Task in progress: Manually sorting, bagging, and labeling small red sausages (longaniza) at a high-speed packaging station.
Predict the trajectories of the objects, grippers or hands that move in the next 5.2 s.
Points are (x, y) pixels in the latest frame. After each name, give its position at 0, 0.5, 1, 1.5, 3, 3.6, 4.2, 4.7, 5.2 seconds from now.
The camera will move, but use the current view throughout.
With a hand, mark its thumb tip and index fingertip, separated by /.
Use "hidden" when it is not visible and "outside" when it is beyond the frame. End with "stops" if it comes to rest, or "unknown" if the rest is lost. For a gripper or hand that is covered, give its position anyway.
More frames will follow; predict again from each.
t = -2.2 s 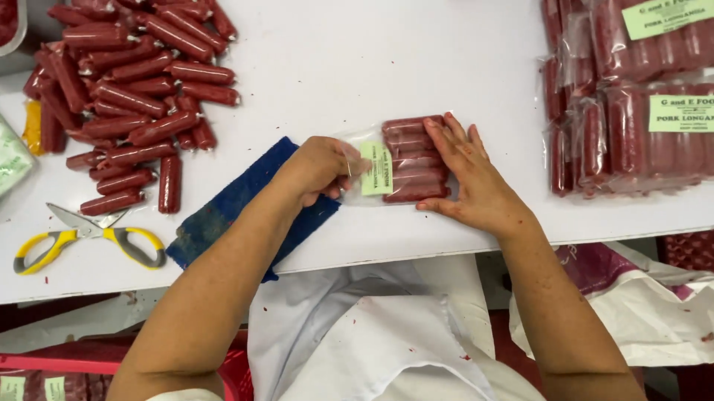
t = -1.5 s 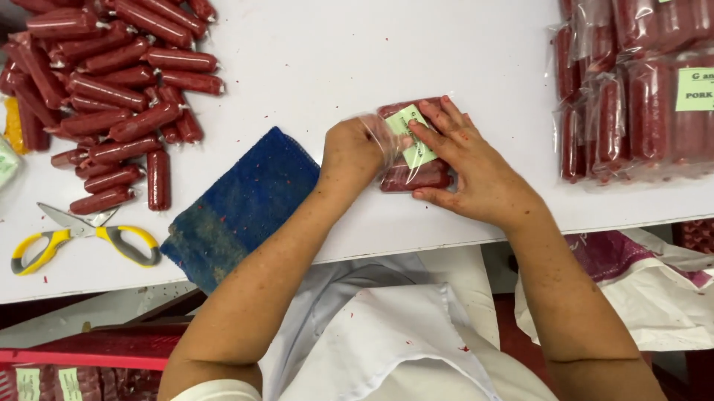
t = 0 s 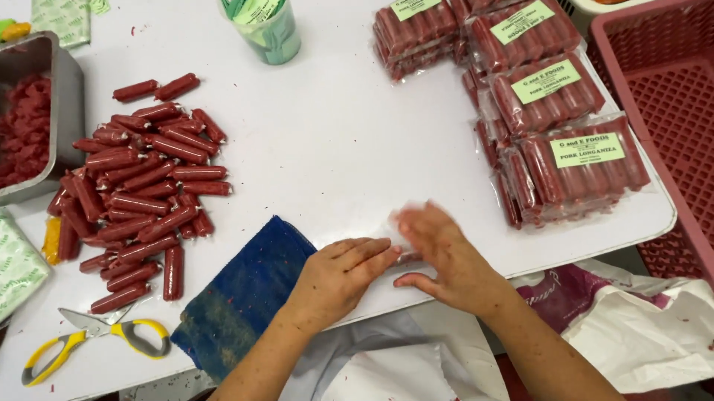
clear plastic bag of sausages: (399, 247) (390, 119) (415, 26) hidden (393, 38) stops
green paper label: hidden (401, 125) (412, 16) hidden (406, 17) stops
small red sausage: (206, 187) (206, 187) (206, 187) (206, 187) (206, 187) (229, 205) (292, 251) stops
small red sausage: (199, 173) (199, 173) (199, 173) (199, 173) (199, 173) (199, 173) (230, 183) (307, 230) (302, 237)
small red sausage: hidden hidden hidden hidden (176, 222) (176, 222) (176, 222) (176, 222) (240, 208)
left hand: (377, 269)/(395, 251) (391, 104)/(381, 109) (399, 16)/(391, 29) (285, 112)/(276, 84) (371, 258)/(371, 262) (221, 229)/(222, 217) (220, 196)/(217, 189) (283, 244)/(283, 226) (219, 233)/(224, 206)
right hand: (399, 277)/(408, 220) (426, 240)/(456, 191) (420, 238)/(430, 195) (428, 234)/(431, 202) (405, 213)/(449, 161) (392, 268)/(389, 255) (418, 254)/(400, 254) (422, 260)/(393, 250) (418, 260)/(390, 251)

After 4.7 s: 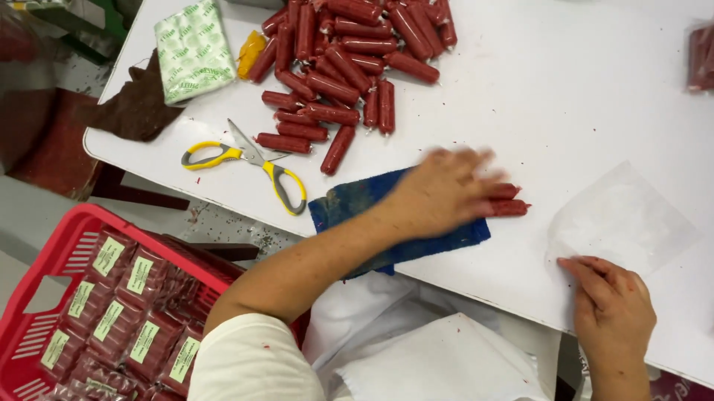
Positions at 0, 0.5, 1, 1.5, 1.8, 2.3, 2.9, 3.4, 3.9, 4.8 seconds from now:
clear plastic bag: (619, 223) (620, 225) (617, 230) (620, 231) (635, 230) (655, 240) (620, 254) (514, 221) (486, 215) (480, 212)
small red sausage: (502, 208) (502, 208) (502, 208) (502, 208) (523, 196) (566, 296) hidden hidden hidden hidden
small red sausage: (496, 192) (484, 193) (484, 193) (484, 193) (514, 182) (541, 277) hidden hidden hidden hidden
small red sausage: (386, 106) (464, 132) (464, 146) hidden hidden hidden hidden hidden hidden hidden
small red sausage: (371, 106) (371, 106) (411, 99) (500, 103) (550, 179) (580, 269) hidden hidden hidden hidden
left hand: (475, 192)/(487, 175) (441, 146)/(471, 124) (404, 116)/(414, 94) (470, 124)/(502, 106) (506, 201)/(540, 191) (544, 298)/(555, 255) (532, 281)/(561, 229) (506, 233)/(531, 189) (515, 249)/(505, 232) (365, 133)/(362, 116)
right hand: (593, 293)/(566, 264) (592, 292)/(566, 264) (582, 295)/(557, 270) (592, 299)/(561, 270) (579, 290)/(584, 247) (584, 302)/(602, 244) (515, 278)/(530, 223) (481, 278)/(466, 260) (527, 217)/(539, 197) (533, 218)/(549, 191)

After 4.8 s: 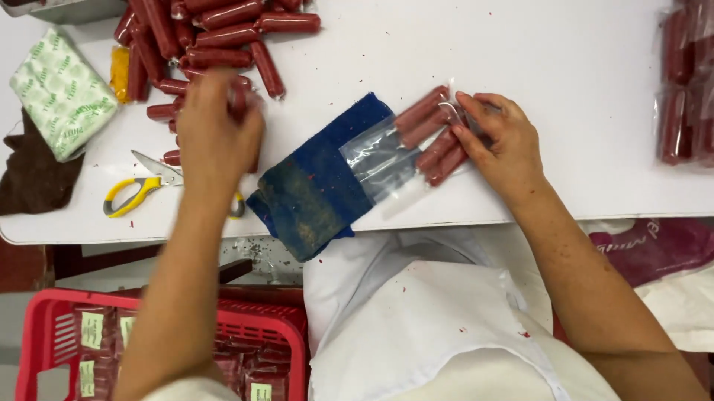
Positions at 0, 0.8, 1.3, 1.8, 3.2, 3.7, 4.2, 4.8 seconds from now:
clear plastic bag: (407, 145) (433, 116) (464, 97) (476, 99) (472, 105) (473, 113) (486, 113) (466, 113)
small red sausage: (238, 98) (431, 110) hidden hidden hidden hidden hidden hidden
left hand: (259, 113)/(245, 97) (413, 135)/(418, 123) (456, 120)/(460, 104) (439, 137)/(478, 98) (422, 170)/(421, 168) (462, 123)/(465, 103) (465, 130)/(473, 119) outside
right hand: (457, 129)/(461, 97) (471, 90)/(465, 68) (472, 103)/(468, 70) (513, 54)/(476, 55) (439, 119)/(434, 110) (485, 176)/(482, 168) (486, 96)/(474, 81) (485, 113)/(495, 61)

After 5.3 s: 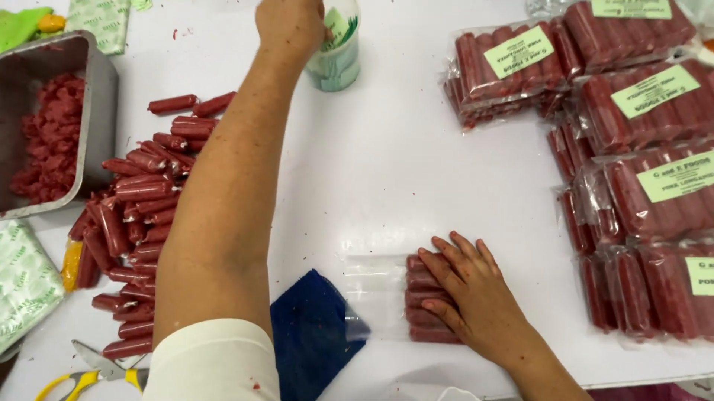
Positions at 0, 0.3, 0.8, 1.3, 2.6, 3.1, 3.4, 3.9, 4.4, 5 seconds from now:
clear plastic bag: (404, 297) (402, 301) (402, 312) (412, 304) (409, 302) (420, 305) (415, 303) (414, 310) (426, 305) (432, 304)
green paper label: (334, 27) (330, 126) (322, 317) (380, 310) (384, 297) (409, 296) (404, 309) (400, 311) (421, 308) (432, 311)
right hand: (423, 303)/(421, 253) (420, 358)/(412, 264) (425, 364)/(418, 265) (427, 370)/(419, 262) (430, 372)/(421, 263) (430, 371)/(422, 264) (430, 371)/(421, 265) (412, 374)/(416, 283) (446, 314)/(447, 261) (434, 337)/(439, 263)

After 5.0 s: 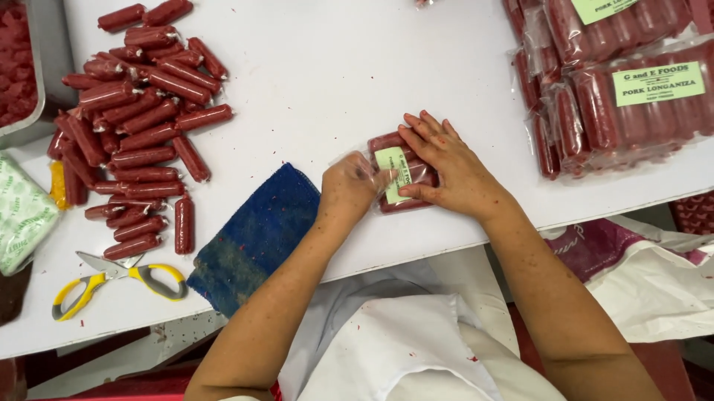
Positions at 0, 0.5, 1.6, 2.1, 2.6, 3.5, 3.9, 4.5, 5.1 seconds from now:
clear plastic bag: (396, 174) (384, 176) (385, 178) (388, 179) (389, 180) (381, 187) (391, 191) (417, 223) (419, 206)
left hand: (391, 173)/(374, 178) (355, 179)/(357, 186) (332, 205)/(379, 175) (337, 209)/(393, 186) (335, 209)/(390, 184) (270, 269)/(263, 267) (293, 221)/(310, 137) (380, 239)/(378, 225) (411, 231)/(422, 188)
right hand: (398, 198)/(398, 132) (400, 184)/(398, 126) (393, 162)/(386, 132) (392, 161)/(386, 133) (394, 161)/(385, 132) (352, 164)/(350, 150) (442, 166)/(440, 164) (462, 213)/(473, 206) (430, 226)/(451, 145)

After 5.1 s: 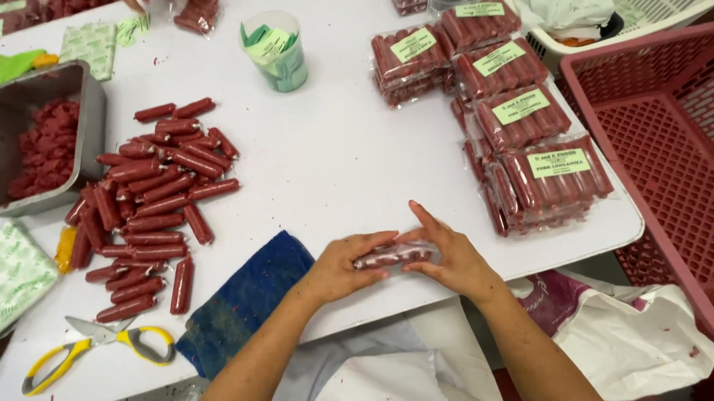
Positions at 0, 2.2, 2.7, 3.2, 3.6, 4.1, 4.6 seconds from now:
clear plastic bag: hidden hidden hidden (382, 199) (396, 220) (404, 210) (417, 202)
small red sausage: (182, 286) (182, 286) (182, 286) (182, 286) (221, 261) (269, 230) (274, 228)
small red sausage: (197, 223) (197, 223) (197, 223) (197, 223) (197, 223) (197, 223) (259, 230)
left hand: (387, 276)/(394, 239) (24, 312)/(21, 293) (86, 292)/(78, 282) (348, 271)/(347, 233) (196, 267)/(171, 246) (266, 227)/(252, 219) (268, 238)/(254, 217)
right hand: (404, 273)/(415, 204) (357, 300)/(346, 273) (354, 309)/(341, 280) (401, 210)/(431, 165) (401, 221)/(454, 173) (396, 250)/(396, 247) (419, 250)/(397, 246)

